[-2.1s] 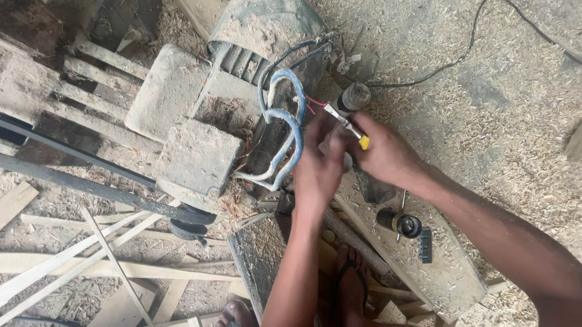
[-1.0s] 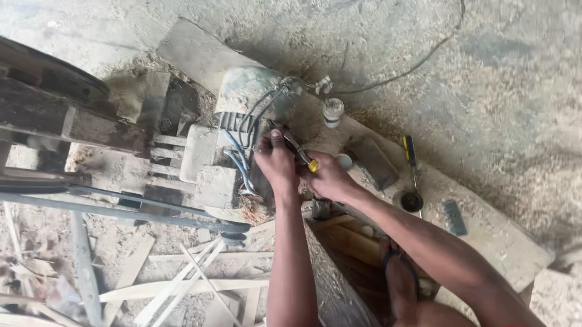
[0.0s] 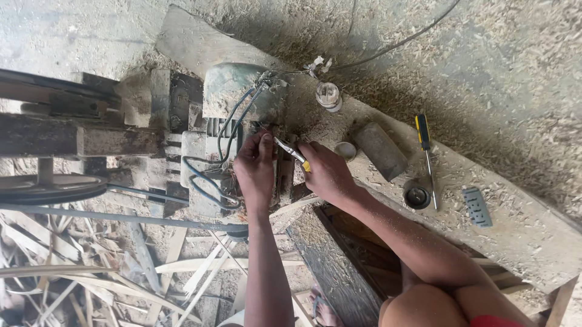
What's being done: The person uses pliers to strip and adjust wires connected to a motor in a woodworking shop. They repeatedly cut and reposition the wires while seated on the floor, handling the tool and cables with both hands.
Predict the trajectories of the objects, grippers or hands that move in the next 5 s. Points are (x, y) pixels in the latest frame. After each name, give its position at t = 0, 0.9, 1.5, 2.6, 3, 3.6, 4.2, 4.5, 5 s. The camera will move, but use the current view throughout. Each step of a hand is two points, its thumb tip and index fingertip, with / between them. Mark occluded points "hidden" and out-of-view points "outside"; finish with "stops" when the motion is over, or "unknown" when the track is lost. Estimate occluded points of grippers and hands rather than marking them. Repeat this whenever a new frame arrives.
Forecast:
yellow-handled pliers: (299, 158) (294, 161) (292, 145) (430, 253) outside (572, 229) (323, 186) (311, 186) (322, 162)
black cylindrical capacitor: (416, 195) (416, 195) (416, 195) (416, 195) (439, 212) (495, 255) (546, 244) stops
left hand: (265, 136)/(271, 134) (267, 137)/(267, 132) (254, 126)/(263, 128) (359, 214)/(355, 188) (447, 226)/(441, 193) (472, 239)/(479, 211) (272, 120)/(269, 124) (268, 134)/(266, 135) (270, 124)/(270, 129)
right hand: (304, 166)/(298, 143) (281, 174)/(286, 159) (288, 142)/(282, 127) (408, 264)/(405, 251) outside (514, 254)/(525, 226) (322, 216)/(321, 197) (309, 213)/(309, 193) (316, 187)/(317, 165)

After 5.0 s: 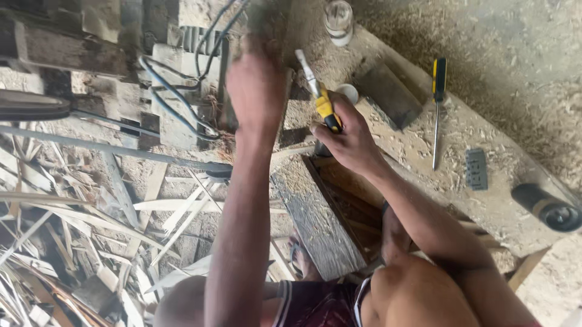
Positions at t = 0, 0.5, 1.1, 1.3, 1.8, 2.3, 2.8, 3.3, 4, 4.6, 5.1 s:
yellow-handled pliers: (321, 98) (298, 96) (299, 82) (303, 81) (305, 82) (298, 87) (306, 89) (298, 87) (291, 94) (294, 94) (295, 93)
thin red motor wires: hidden (266, 52) (263, 48) (265, 47) (265, 45) (261, 47) (263, 46) (263, 46) (252, 48) (255, 51) (257, 53)
left hand: (264, 45)/(264, 52) (264, 65)/(271, 60) (268, 61)/(273, 54) (268, 60)/(275, 54) (269, 58)/(277, 59) (257, 55)/(267, 59) (262, 57)/(272, 62) (260, 57)/(271, 57) (254, 52)/(267, 74) (247, 54)/(263, 78) (250, 54)/(261, 76)
right hand: (310, 126)/(314, 102) (292, 118)/(298, 93) (296, 106)/(302, 81) (302, 106)/(307, 81) (296, 99)/(313, 88) (312, 100)/(302, 108) (299, 114)/(298, 106) (291, 110)/(304, 85) (304, 106)/(291, 114) (293, 116)/(285, 112) (286, 112)/(298, 96)

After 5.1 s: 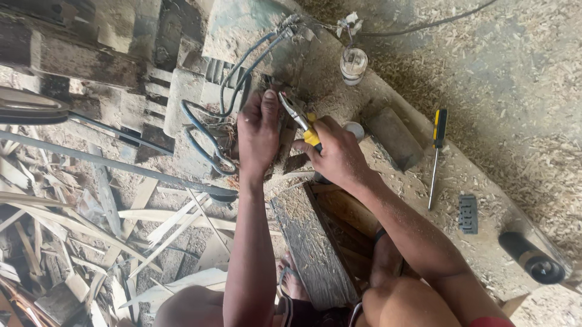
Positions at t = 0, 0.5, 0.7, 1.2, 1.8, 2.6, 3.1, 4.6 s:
yellow-handled pliers: (306, 129) (305, 127) (300, 130) (300, 134) (307, 119) (328, 140) (357, 139) (367, 141)
thin red motor wires: (276, 92) (270, 92) (268, 94) (269, 92) (275, 85) (280, 84) hidden (287, 83)
left hand: (270, 92)/(277, 111) (268, 94)/(276, 112) (263, 95)/(271, 117) (265, 94)/(273, 118) (279, 101)/(285, 110) (282, 98)/(290, 101) (283, 88)/(279, 77) (290, 95)/(293, 87)
right hand: (296, 145)/(309, 132) (301, 148)/(302, 143) (316, 133)/(295, 145) (313, 131)/(297, 150) (312, 135)/(302, 133) (325, 151)/(315, 154) (352, 156)/(346, 154) (352, 157)/(355, 149)

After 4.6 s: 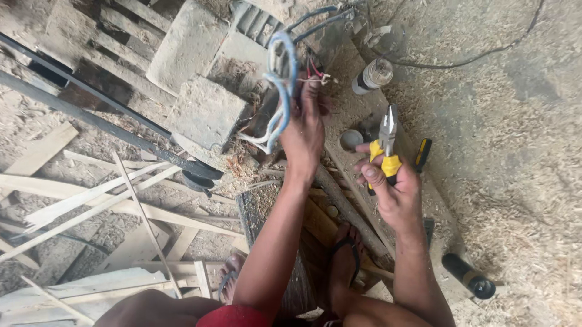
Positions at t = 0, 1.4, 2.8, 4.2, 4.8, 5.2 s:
yellow-handled pliers: (385, 153) (372, 113) (360, 116) stops
thin red motor wires: (314, 71) (342, 73) (344, 71) (349, 69) stops
left hand: (315, 84)/(316, 78) (336, 83)/(337, 70) (334, 82)/(336, 69) (336, 87)/(336, 72) (333, 88)/(335, 68) (332, 88)/(335, 66)
right hand: (368, 165)/(367, 157) (359, 127)/(372, 108) (349, 130)/(358, 104) (342, 127)/(355, 113) stops

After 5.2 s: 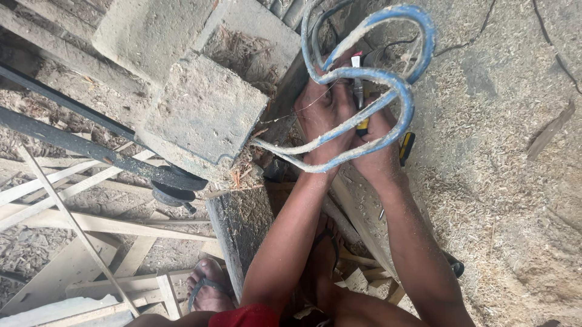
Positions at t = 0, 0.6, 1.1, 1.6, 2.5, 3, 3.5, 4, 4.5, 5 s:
yellow-handled pliers: (360, 109) (363, 107) (359, 107) (359, 109) (401, 81) (380, 97) (374, 93) (372, 104) (380, 122) (382, 121)
thin red motor wires: (356, 54) (356, 54) (357, 55) (358, 54) (348, 48) (351, 51) (352, 55) (354, 58) (350, 64) (346, 56)
left hand: (339, 77)/(345, 51) (341, 75)/(343, 51) (342, 75)/(345, 51) (344, 74)/(345, 49) (342, 74)/(342, 49) (346, 73)/(344, 54) (347, 73)/(343, 62) (349, 73)/(344, 62) (349, 84)/(348, 76) (330, 79)/(331, 51)
right hand: (340, 124)/(355, 110) (342, 118)/(354, 114) (335, 121)/(348, 113) (334, 120)/(343, 120) (399, 96)/(403, 91) (363, 116)/(368, 107) (377, 127)/(376, 110) (365, 124)/(364, 120) (359, 136)/(374, 113) (364, 138)/(373, 133)

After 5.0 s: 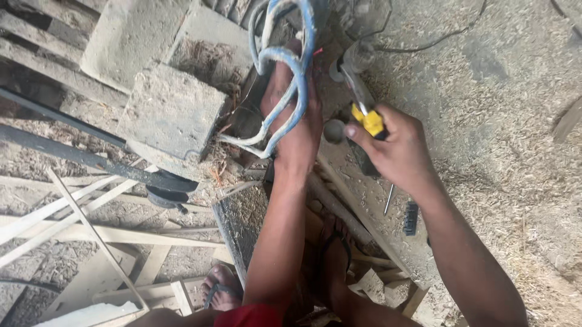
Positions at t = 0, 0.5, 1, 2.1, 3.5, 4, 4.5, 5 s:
yellow-handled pliers: (366, 111) (354, 98) (352, 93) (345, 99) (388, 152) (418, 86) (409, 90) (358, 84)
thin red motor wires: (316, 52) (319, 50) (321, 49) (326, 49) hidden (339, 67) (333, 56) (321, 57)
left hand: (305, 76)/(300, 48) (309, 80)/(307, 47) (319, 75)/(311, 46) (325, 85)/(313, 47) (307, 83)/(309, 53) (325, 66)/(333, 49) (320, 64)/(331, 53) (328, 69)/(326, 54)
right hand: (349, 130)/(359, 124) (338, 110)/(347, 105) (345, 103)/(356, 96) (331, 111)/(347, 84) (372, 165)/(376, 159) (411, 130)/(408, 111) (431, 130)/(407, 88) (352, 121)/(351, 91)

